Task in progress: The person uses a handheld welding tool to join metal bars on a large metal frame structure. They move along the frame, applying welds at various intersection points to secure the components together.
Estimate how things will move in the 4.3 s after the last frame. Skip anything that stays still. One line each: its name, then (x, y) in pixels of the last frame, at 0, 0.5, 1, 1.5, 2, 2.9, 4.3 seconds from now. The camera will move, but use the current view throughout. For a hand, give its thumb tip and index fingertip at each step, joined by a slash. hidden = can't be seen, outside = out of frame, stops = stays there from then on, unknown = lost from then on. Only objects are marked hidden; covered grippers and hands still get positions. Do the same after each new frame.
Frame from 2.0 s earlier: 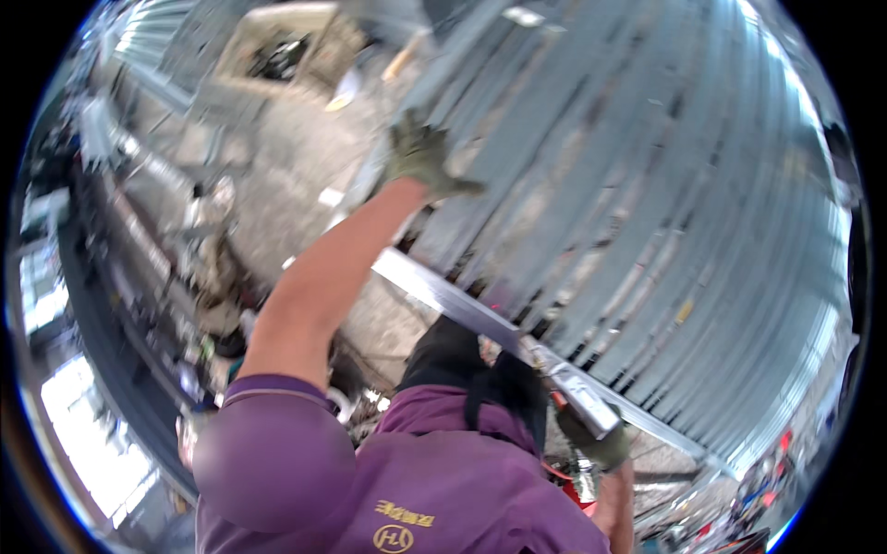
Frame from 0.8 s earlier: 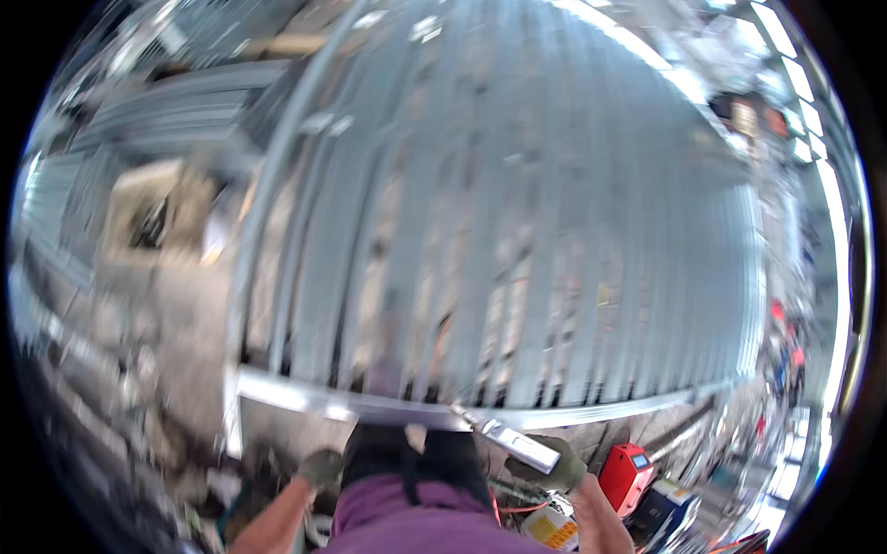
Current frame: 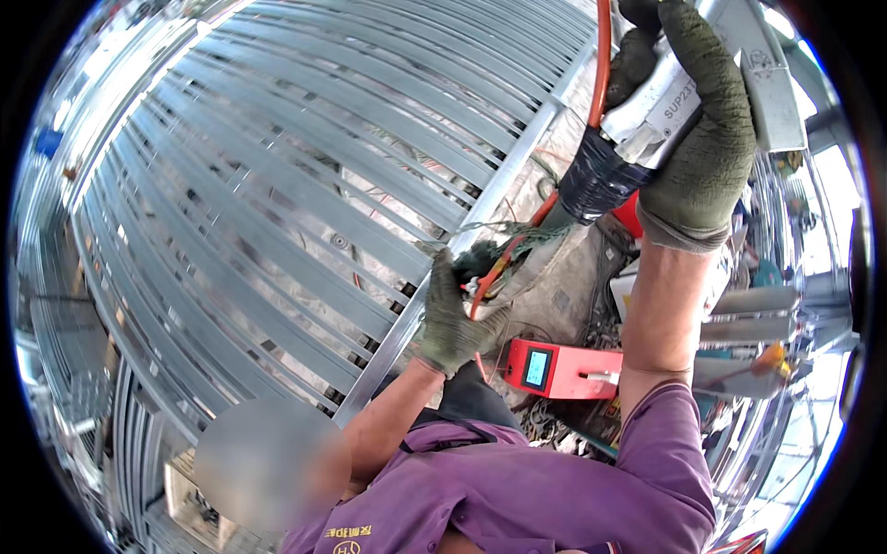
silver handheld welding gun: (714, 69) (760, 208) (672, 330) (660, 325) (683, 250) (693, 162) (660, 45)
wrapped welding cable bundle with orange hose: (516, 249) (618, 267) (627, 280) (608, 286) (631, 215) (662, 139) (647, 51)
left hand: (511, 315)/(471, 249) (501, 287)/(501, 274) (622, 231)/(627, 207) (575, 249)/(561, 234) (593, 189)/(583, 180) (650, 122)/(631, 118) (645, 52)/(634, 56)
right hand: (690, 22)/(652, 8) (758, 202)/(745, 192) (675, 321)/(668, 309) (658, 312)/(652, 309) (678, 239)/(674, 236) (689, 154)/(686, 154) (656, 44)/(655, 45)

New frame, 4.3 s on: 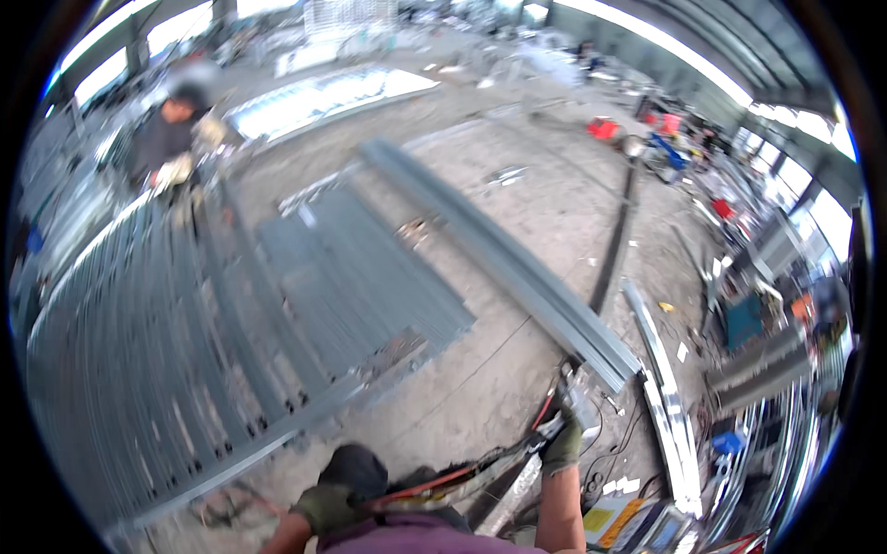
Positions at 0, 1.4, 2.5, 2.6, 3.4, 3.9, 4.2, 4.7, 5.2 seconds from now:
silver handheld welding gun: (577, 406) (366, 167) (348, 289) (352, 309) (333, 343) stops
wrapped welding cable bundle with orange hose: (446, 479) (406, 297) (404, 307) (403, 308) (382, 314) stops
left hand: (377, 513)/(354, 505) (326, 404)/(311, 404) (295, 376)/(261, 376) (296, 361)/(260, 351) (313, 361)/(276, 347) unknown
right hand: (560, 406)/(556, 409) (372, 168)/(364, 186) (357, 297)/(361, 301) (364, 314)/(363, 319) (343, 348)/(340, 356) (349, 354)/(342, 360) stops

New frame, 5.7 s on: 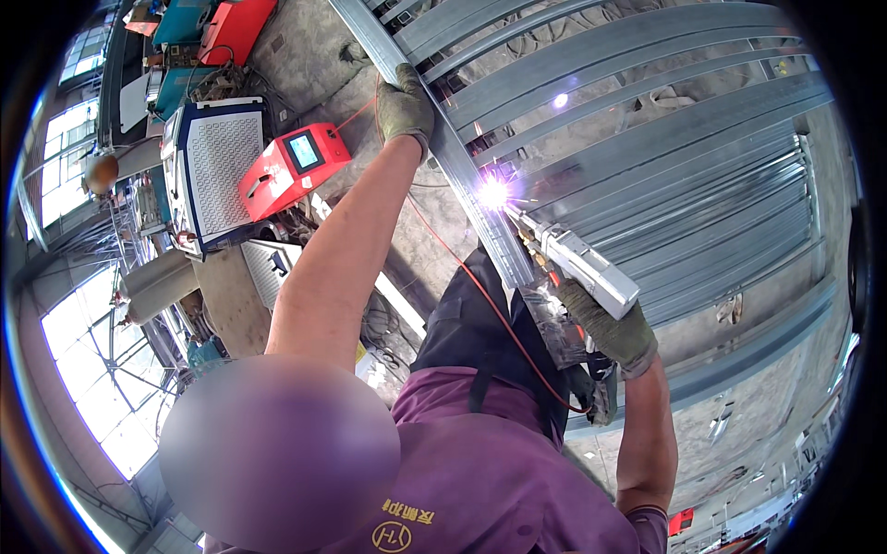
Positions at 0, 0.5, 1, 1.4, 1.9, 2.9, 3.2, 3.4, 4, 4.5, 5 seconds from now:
silver handheld welding gun: (586, 270) (587, 271) (587, 271) (587, 271) (587, 275) (589, 279) (591, 282) (591, 282) (593, 285) stops
left hand: (406, 70)/(398, 73) (406, 70)/(396, 75) (406, 69)/(395, 76) (406, 69)/(395, 76) (407, 67)/(397, 76) (405, 68)/(397, 81) (405, 67)/(396, 80) (405, 67)/(395, 80) (402, 63)/(403, 90) (405, 65)/(399, 87) unknown
right hand: (563, 304)/(563, 273) (564, 304)/(564, 274) (563, 299)/(564, 272) (564, 301)/(564, 271) (565, 305)/(565, 278) (569, 314)/(570, 283) (570, 317)/(571, 286) (571, 315)/(572, 286) (572, 318)/(574, 287) (573, 325)/(574, 292) (573, 326)/(576, 294)

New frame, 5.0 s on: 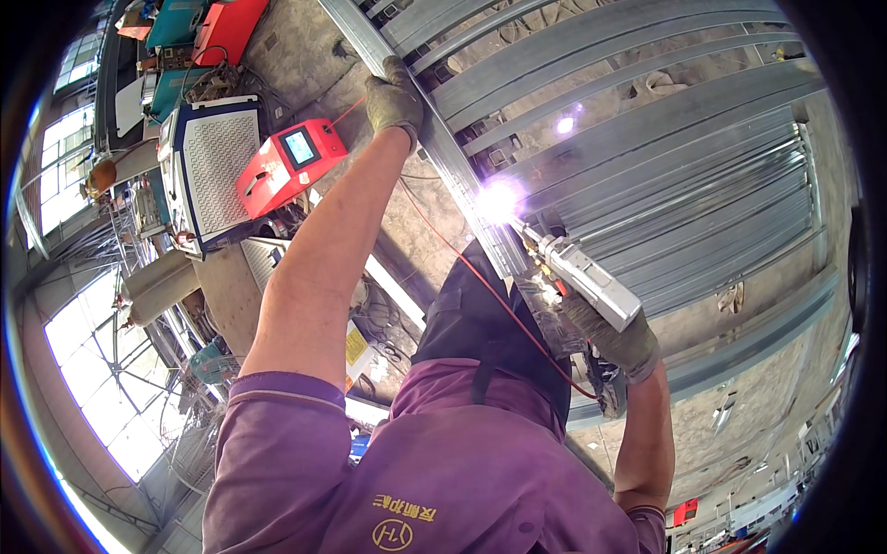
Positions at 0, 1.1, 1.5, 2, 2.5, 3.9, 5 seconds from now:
silver handheld welding gun: (590, 281) (592, 286) (593, 288) (594, 290) (596, 293) (598, 300) (613, 312)
right hand: (569, 316)/(571, 284) (571, 319)/(573, 286) (575, 313)/(571, 288) (572, 321)/(575, 289) (572, 319)/(574, 293) (578, 320)/(575, 298) (587, 332)/(589, 316)

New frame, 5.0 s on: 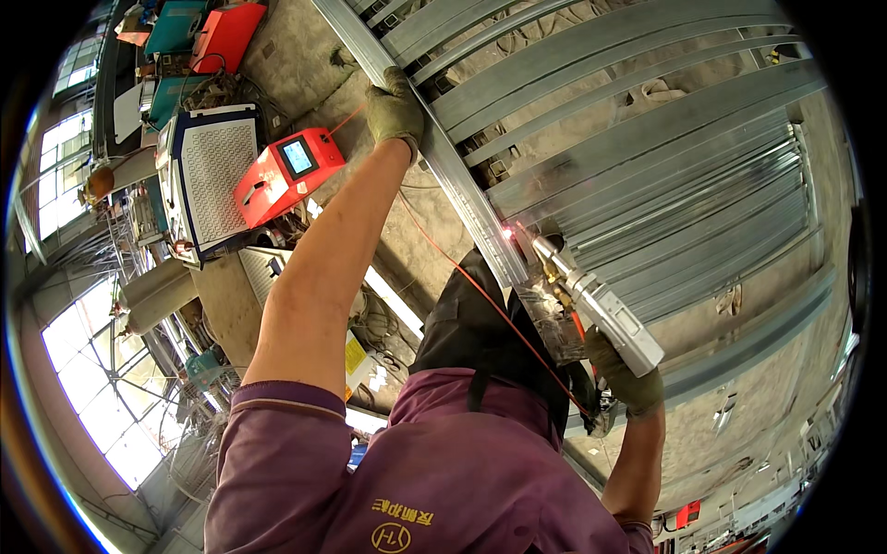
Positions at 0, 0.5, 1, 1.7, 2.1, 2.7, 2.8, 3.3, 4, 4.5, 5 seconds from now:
silver handheld welding gun: (614, 321) (592, 287) (585, 285) (579, 288) (577, 290) (574, 291) (574, 292) (576, 296) (599, 322) (590, 319) (586, 321)
wrapped welding cable bundle with orange hose: (593, 406) (590, 394) (584, 393) (578, 397) (577, 398) (575, 399) (575, 400) (575, 402) (587, 415) stops
right hand: (589, 342)/(591, 326) (570, 317)/(571, 291) (561, 314)/(560, 287) (556, 316)/(556, 288) (556, 316)/(557, 290) (551, 312)/(552, 287) (552, 313)/(553, 288) (553, 318)/(552, 304) (573, 345)/(575, 324) (564, 346)/(567, 325) (560, 345)/(565, 321)

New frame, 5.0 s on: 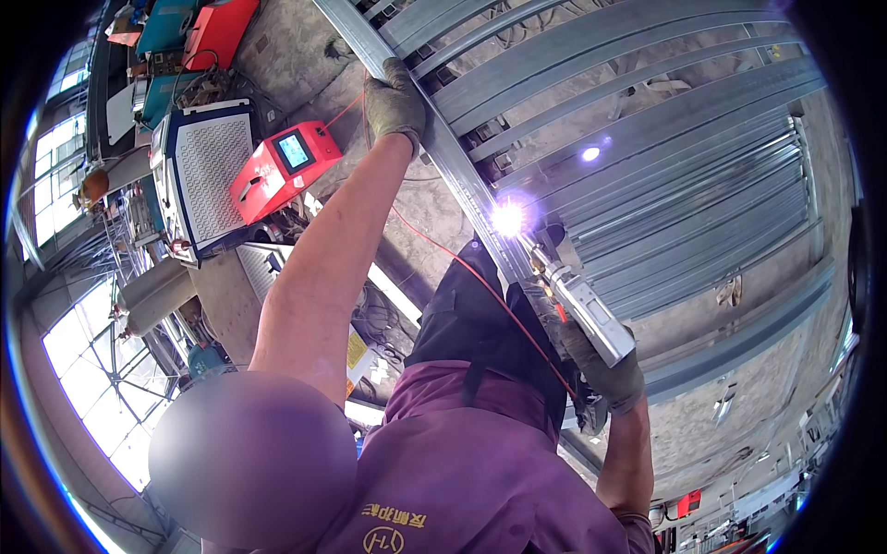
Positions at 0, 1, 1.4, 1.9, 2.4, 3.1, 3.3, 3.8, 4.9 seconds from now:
silver handheld welding gun: (589, 313) (586, 318) (586, 320) (584, 321) (583, 323) (584, 325) (583, 326) (579, 327) (574, 324)

